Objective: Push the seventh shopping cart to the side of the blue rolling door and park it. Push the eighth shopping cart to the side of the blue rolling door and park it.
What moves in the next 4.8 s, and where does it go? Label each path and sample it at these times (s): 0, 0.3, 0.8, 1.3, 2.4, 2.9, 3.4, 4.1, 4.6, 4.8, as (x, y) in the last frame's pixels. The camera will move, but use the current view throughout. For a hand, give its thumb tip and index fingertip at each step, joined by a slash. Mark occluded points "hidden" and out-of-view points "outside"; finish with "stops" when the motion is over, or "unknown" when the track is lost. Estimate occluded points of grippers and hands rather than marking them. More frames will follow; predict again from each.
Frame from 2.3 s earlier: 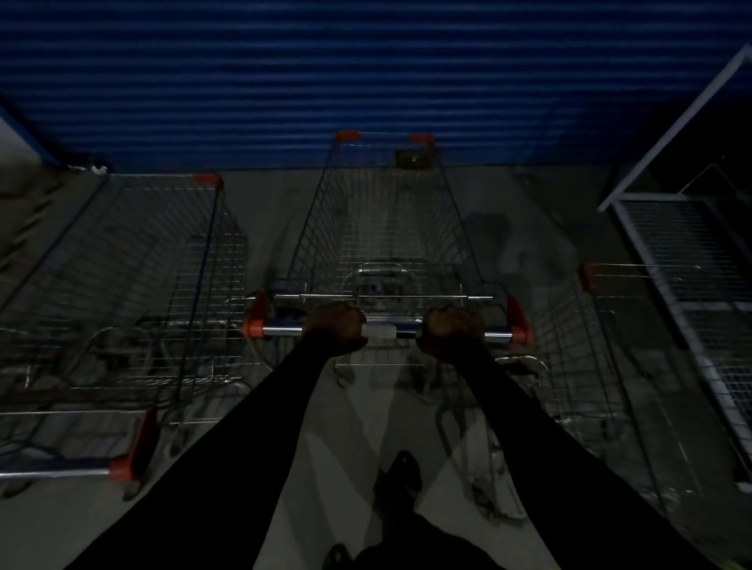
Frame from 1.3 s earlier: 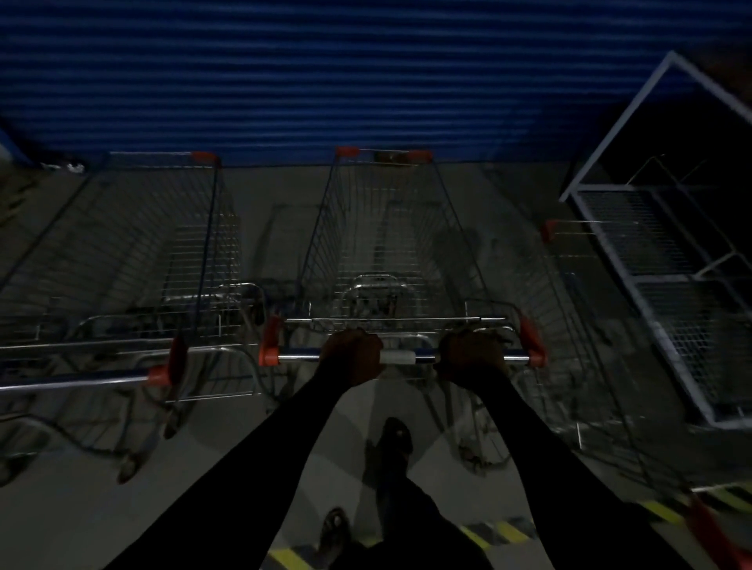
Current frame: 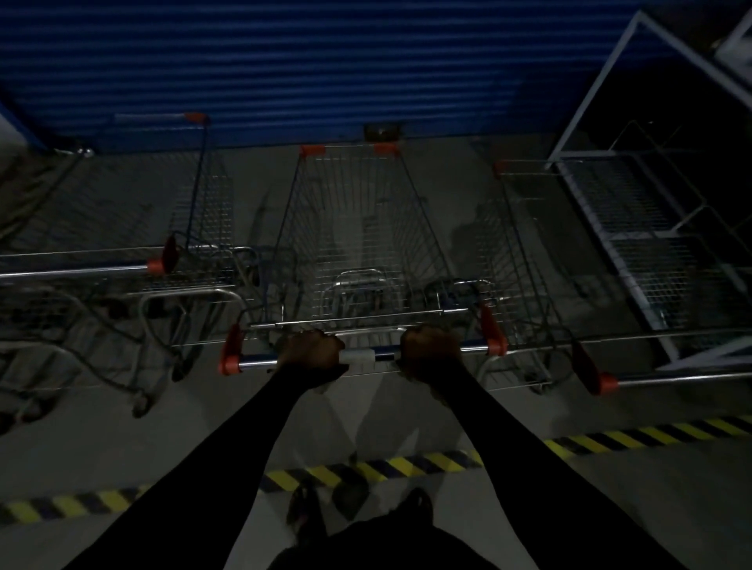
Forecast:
wire shopping cart with two red front corners: (356, 259) (362, 269) (365, 270) (364, 274) (364, 273) (399, 273) stops
wire shopping cart with red front-right corner: (141, 212) (141, 212) (141, 212) (141, 212) (141, 212) (141, 212) (141, 212) (142, 213) (162, 204) (174, 178)
left hand: (347, 366)/(335, 355) (345, 386)/(338, 373) (350, 394)/(342, 381) (355, 400)/(348, 388) (338, 395)/(333, 369) (223, 387)/(196, 344) (30, 396)/(6, 346) (5, 305)/outside (36, 267)/(31, 260) (65, 229)/(55, 229)
right hand: (405, 364)/(417, 360) (411, 390)/(422, 383) (410, 388)/(426, 385) (415, 415)/(432, 397) (358, 378)/(372, 351) (250, 379)/(255, 339) (59, 366)/(75, 315) (69, 289)/(78, 264) (117, 251)/(121, 252) (138, 212)/(139, 213)

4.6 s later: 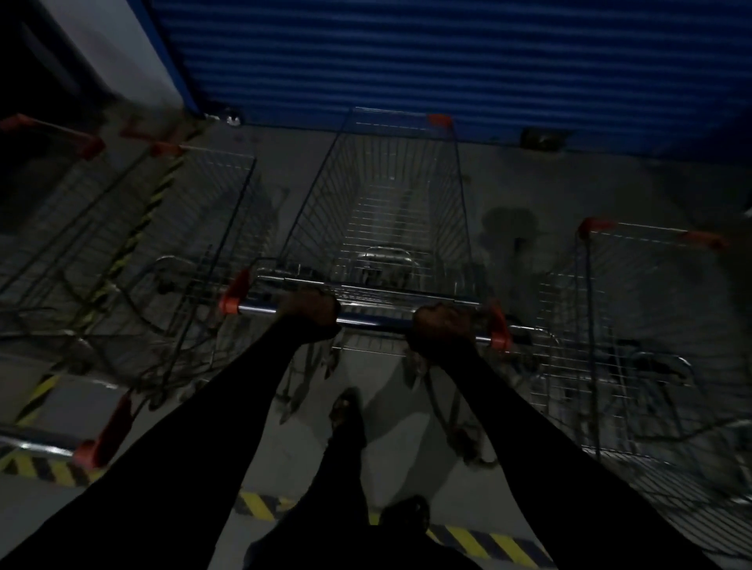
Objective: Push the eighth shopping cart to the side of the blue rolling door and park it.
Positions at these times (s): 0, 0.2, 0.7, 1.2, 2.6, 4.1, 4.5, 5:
wire shopping cart with red front-right corner: (385, 233) (396, 201) (413, 170) (404, 191) (396, 309) (391, 344) (390, 344) (395, 350)
left hand: (330, 337)/(319, 323) (354, 288)/(335, 282) (375, 225)/(365, 218) (366, 264)/(356, 254) (312, 470)/(295, 464) (317, 551)/(307, 518) (320, 553)/(313, 519) outside/(316, 516)
right hand: (419, 333)/(427, 338) (435, 281)/(439, 284) (441, 250)/(449, 240) (438, 283)/(447, 277) (413, 512)/(434, 503) outside/(429, 554) outside/(430, 555) outside/(411, 537)

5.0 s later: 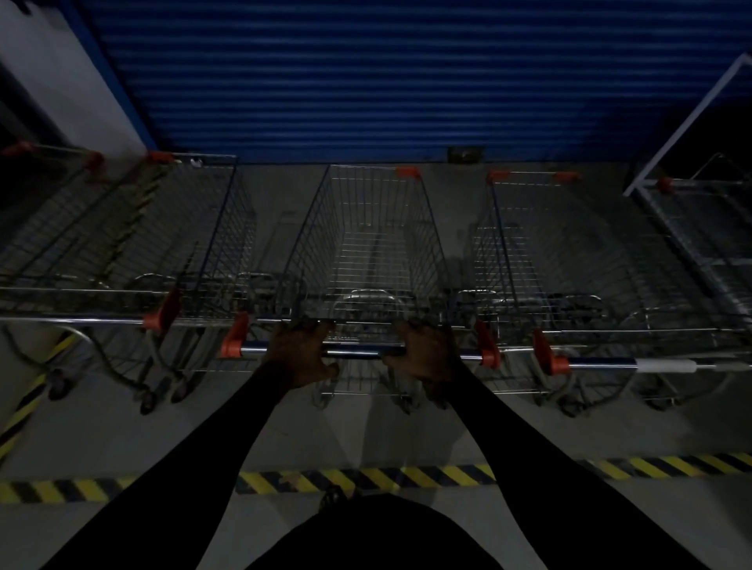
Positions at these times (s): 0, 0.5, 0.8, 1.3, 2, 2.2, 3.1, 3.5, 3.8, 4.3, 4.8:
wire shopping cart with red front-right corner: (369, 266) (378, 266) (375, 263) (359, 260) (340, 278) (341, 278) (346, 275) (348, 273) (351, 272) (357, 270) (366, 260)
left hand: (335, 373)/(329, 333) (327, 367)/(321, 352) (316, 369)/(306, 355) (297, 356)/(285, 353) (273, 388)/(260, 378) (277, 378)/(266, 375) (291, 369)/(277, 364) (289, 367)/(278, 356) (298, 373)/(289, 350) (321, 368)/(309, 355) (326, 353)/(321, 336)
right hand: (383, 353)/(394, 329) (402, 357)/(412, 347) (419, 356)/(431, 357) (397, 347)/(405, 349) (376, 370)/(385, 362) (379, 375)/(390, 366) (394, 379)/(398, 362) (390, 379)/(398, 364) (381, 371)/(392, 348) (400, 367)/(409, 344) (420, 353)/(427, 342)

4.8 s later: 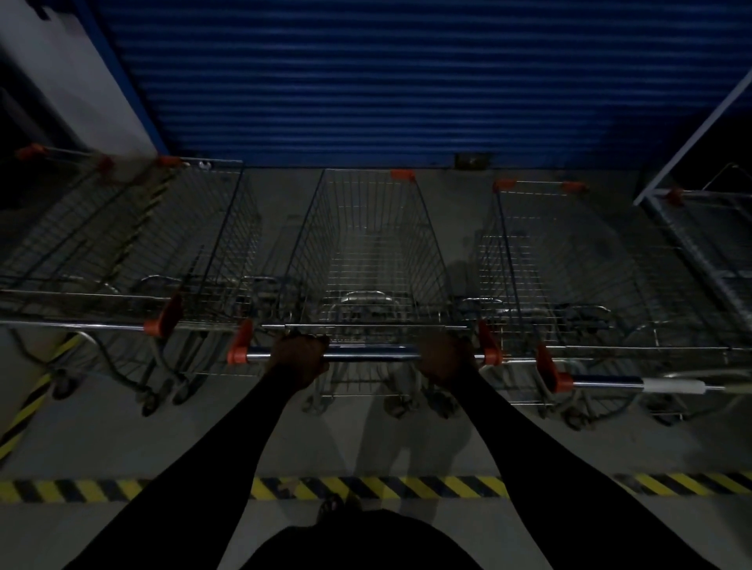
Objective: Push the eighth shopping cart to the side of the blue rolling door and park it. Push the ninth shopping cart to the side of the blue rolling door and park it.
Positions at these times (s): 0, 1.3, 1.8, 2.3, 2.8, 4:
left hand: (326, 364)/(321, 347) (303, 376)/(293, 365) (296, 398)/(294, 375) (300, 394)/(292, 372) (308, 386)/(301, 367) (178, 317)/(169, 285)
right hand: (420, 366)/(428, 354) (407, 369)/(410, 363) (408, 378)/(414, 377) (401, 385)/(408, 373) (405, 384)/(411, 367) (236, 326)/(250, 291)

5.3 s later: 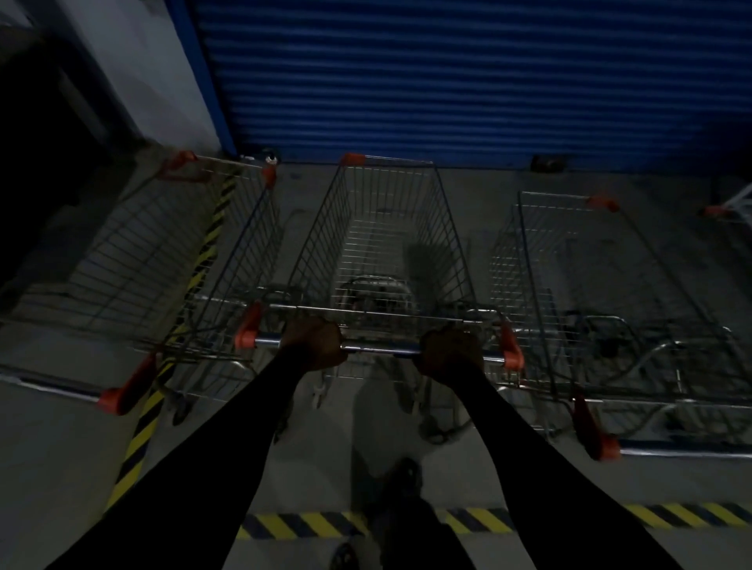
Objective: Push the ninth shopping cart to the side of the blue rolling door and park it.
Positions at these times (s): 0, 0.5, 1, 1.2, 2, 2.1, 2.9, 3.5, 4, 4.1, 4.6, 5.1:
wire shopping cart with red front-left corner: (383, 261) (393, 210) (391, 215) (389, 234) (366, 285) (364, 288) (375, 303) (376, 304) (376, 305) (385, 307) stops
left hand: (349, 346)/(330, 344) (363, 270)/(352, 263) (359, 274)/(349, 276) (348, 312)/(333, 316) (318, 405)/(308, 396) (317, 411)/(306, 400) (325, 444)/(304, 437) (333, 440)/(303, 448) (342, 471)/(337, 415) (332, 476)/(329, 414) (169, 476)/(153, 403) outside
right hand: (417, 364)/(438, 356) (425, 271)/(438, 265) (420, 282)/(435, 277) (415, 313)/(434, 304) (400, 408)/(417, 395) (400, 414)/(416, 400) (411, 447)/(428, 434) (414, 449)/(432, 433) (390, 453)/(411, 416) (374, 450)/(390, 410) (210, 462)/(224, 407) outside/(36, 360)

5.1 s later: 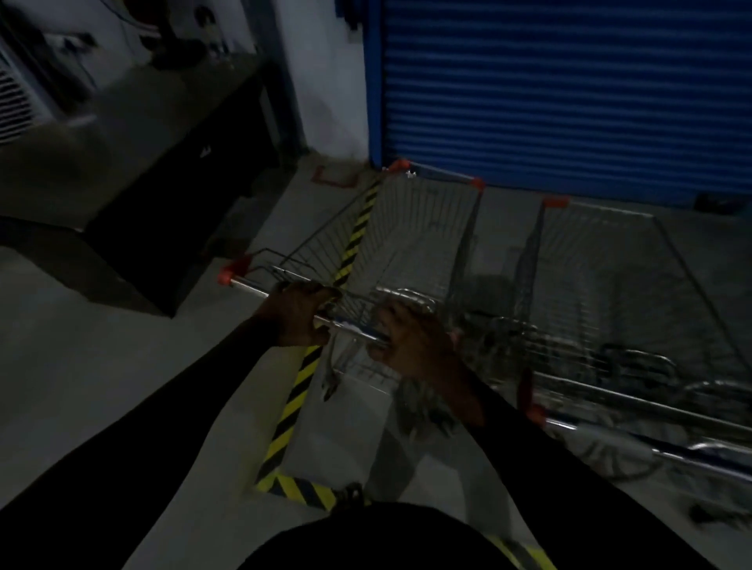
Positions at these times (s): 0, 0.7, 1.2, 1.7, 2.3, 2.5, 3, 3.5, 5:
wire shopping cart with two red front corners: (388, 261) (399, 259) (416, 239) (419, 217) (406, 228) (401, 236) (391, 251) (382, 263) (387, 272)
left hand: (328, 336)/(335, 292) (306, 310)/(301, 300) (336, 287)/(327, 278) (361, 248)/(350, 243) (336, 272)/(329, 262) (327, 286)/(322, 276) (320, 312)/(314, 301) (316, 341)/(307, 325) (311, 361)/(309, 343)
right hand: (368, 346)/(377, 313) (360, 330)/(372, 321) (389, 292)/(404, 291) (409, 257)/(420, 256) (384, 282)/(397, 280) (377, 296)/(391, 294) (373, 322)/(387, 317) (372, 373)/(390, 366) (370, 373)/(385, 360)

